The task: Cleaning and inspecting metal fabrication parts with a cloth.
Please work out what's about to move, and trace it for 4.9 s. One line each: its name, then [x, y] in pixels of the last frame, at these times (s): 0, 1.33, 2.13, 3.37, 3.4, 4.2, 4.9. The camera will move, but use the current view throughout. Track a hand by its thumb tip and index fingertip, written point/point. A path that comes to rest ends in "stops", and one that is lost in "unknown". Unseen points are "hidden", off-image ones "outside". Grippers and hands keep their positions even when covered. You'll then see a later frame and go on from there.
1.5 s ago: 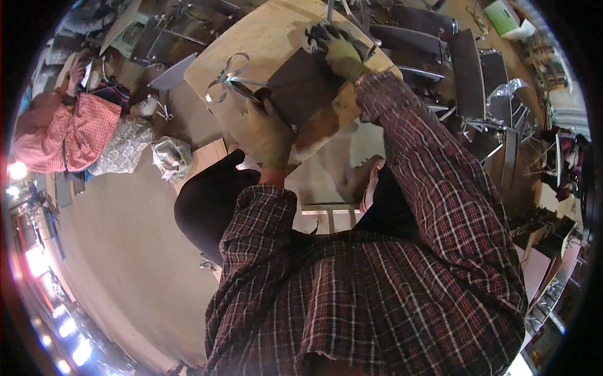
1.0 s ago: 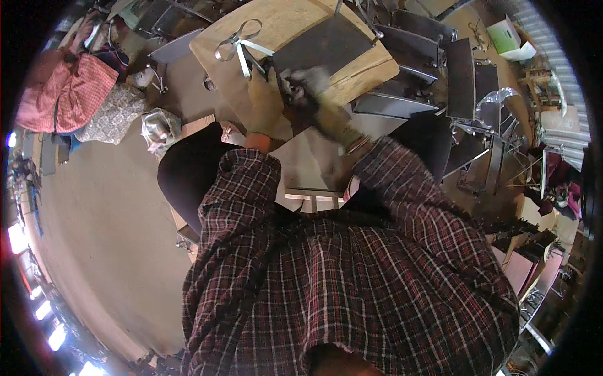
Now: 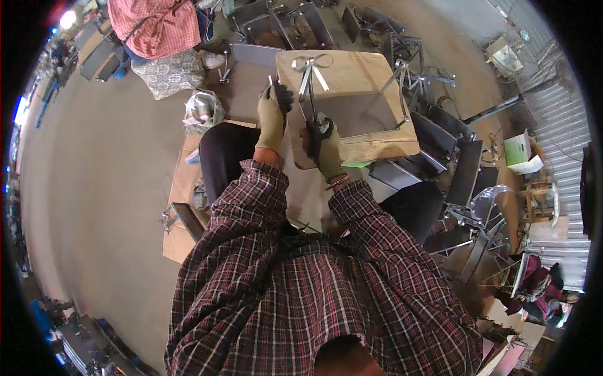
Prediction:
grey cleaning cloth: [320, 126] [309, 130] [300, 104] [297, 98] [299, 98] [299, 96] [297, 109]
left hand: [273, 84]/[283, 83] [299, 141]/[289, 124] [311, 137]/[311, 132] [312, 143]/[310, 139] [311, 142]/[310, 138] [313, 138]/[313, 137] [313, 142]/[310, 142]
right hand: [312, 122]/[311, 121] [316, 121]/[308, 118] [304, 92]/[296, 89] [301, 82]/[297, 83] [301, 80]/[296, 82] [307, 88]/[302, 85] [302, 109]/[297, 107]

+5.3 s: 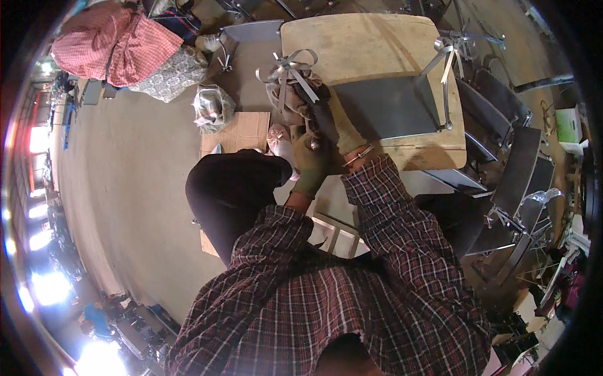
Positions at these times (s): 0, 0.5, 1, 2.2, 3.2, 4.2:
grey cleaning cloth: [294, 96] [321, 90] [306, 77] [305, 70] [306, 72] [289, 75]
left hand: [326, 139]/[323, 140] [270, 102]/[271, 87] [286, 91]/[286, 79] [272, 78]/[274, 71] [270, 74]/[273, 64] [307, 111]/[298, 108]
right hand: [311, 79]/[295, 79] [323, 86]/[320, 75] [301, 80]/[307, 64] [308, 71]/[310, 58] [306, 69]/[306, 54] [288, 75]/[281, 64]

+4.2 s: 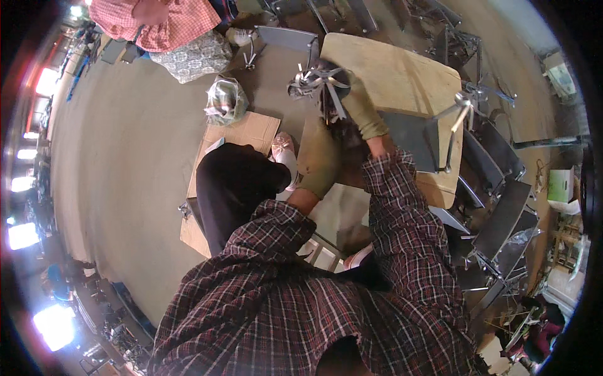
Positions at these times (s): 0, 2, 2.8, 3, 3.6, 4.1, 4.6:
dark metal tray with bow handles: [398, 136] [400, 138] [409, 151] [405, 150] [399, 146] [399, 138] [404, 147]
grey cleaning cloth: [327, 86] [331, 82] [358, 118] [349, 102] [336, 112] [338, 118] [385, 131]
left hand: [331, 124]/[323, 119] [333, 123]/[328, 116] [340, 127]/[334, 117] [343, 131]/[337, 120] [337, 130]/[331, 128] [337, 140]/[331, 121] [339, 138]/[340, 118]
right hand: [327, 86]/[323, 73] [336, 83]/[337, 72] [354, 107]/[349, 98] [360, 96]/[359, 84] [345, 103]/[350, 94] [338, 118]/[342, 107] [364, 145]/[361, 131]

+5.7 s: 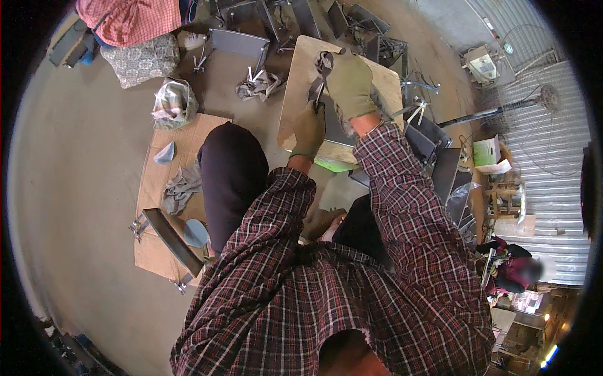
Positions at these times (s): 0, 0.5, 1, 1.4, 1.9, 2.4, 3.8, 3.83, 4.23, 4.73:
dark metal tray with bow handles: [344, 122] [339, 128] [343, 136] [348, 136] [358, 133] [369, 130] [362, 123] [355, 122] [366, 133] [368, 118]
grey cleaning cloth: [325, 68] [319, 66] [333, 101] [344, 112] [348, 110] [355, 91] [366, 127] [365, 121] [410, 102] [361, 129]
right hand: [333, 64]/[334, 60] [323, 65]/[319, 54] [326, 58]/[340, 56] [322, 59]/[334, 56] [332, 59]/[344, 52] [363, 70]/[367, 57] [366, 81]/[369, 76] [365, 84]/[369, 80] [360, 82]/[359, 71] [368, 108]/[369, 94]

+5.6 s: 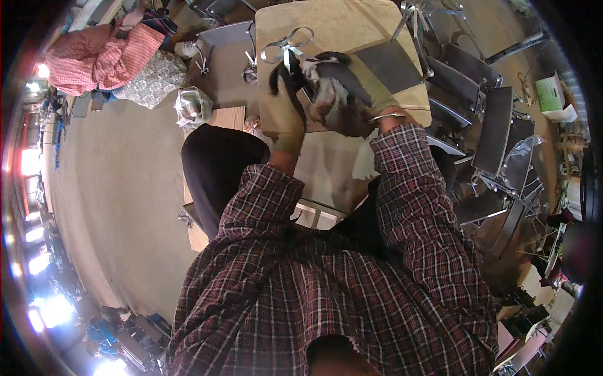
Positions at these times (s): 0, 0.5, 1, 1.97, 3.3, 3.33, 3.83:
dark metal tray with bow handles: [369, 73] [338, 75] [330, 85] [337, 75] [337, 74] [332, 75] [340, 74]
grey cleaning cloth: [330, 94] [369, 105] [331, 78] [327, 127] [375, 114] [370, 114] [410, 119]
left hand: [286, 74]/[285, 66] [286, 83]/[286, 78] [279, 88]/[287, 88] [269, 57]/[273, 59] [263, 60]/[265, 61] [262, 61]/[263, 61] [291, 66]/[281, 52]
right hand: [326, 65]/[319, 60] [357, 82]/[357, 73] [325, 75]/[328, 65] [329, 109]/[324, 95] [386, 105]/[391, 94] [387, 107]/[390, 96] [425, 113]/[427, 106]

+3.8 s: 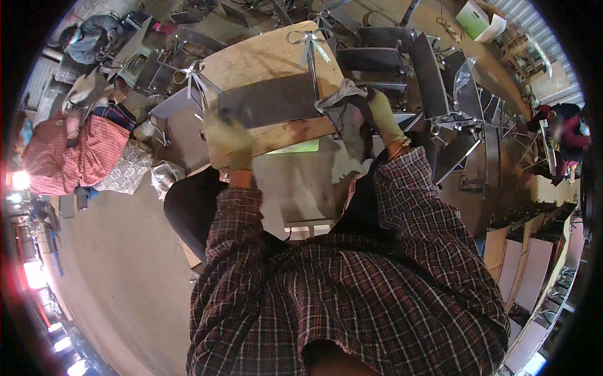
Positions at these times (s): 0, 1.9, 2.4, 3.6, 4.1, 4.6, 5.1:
dark metal tray with bow handles: [269, 101] [251, 110] [269, 96] [266, 96] [264, 102] [273, 98] [268, 96]
grey cleaning cloth: [345, 109] [298, 85] [312, 67] [311, 67] [312, 65] [347, 84] [310, 68]
left hand: [229, 111]/[217, 104] [307, 112]/[303, 101] [325, 106]/[325, 98] [318, 112]/[318, 108] [311, 113]/[308, 108] [322, 117]/[318, 108] [319, 106]/[316, 97]
right hand: [353, 98]/[355, 91] [296, 84]/[295, 82] [310, 65]/[308, 56] [310, 50]/[309, 46] [316, 47]/[316, 48] [316, 57]/[322, 54] [314, 59]/[315, 58]

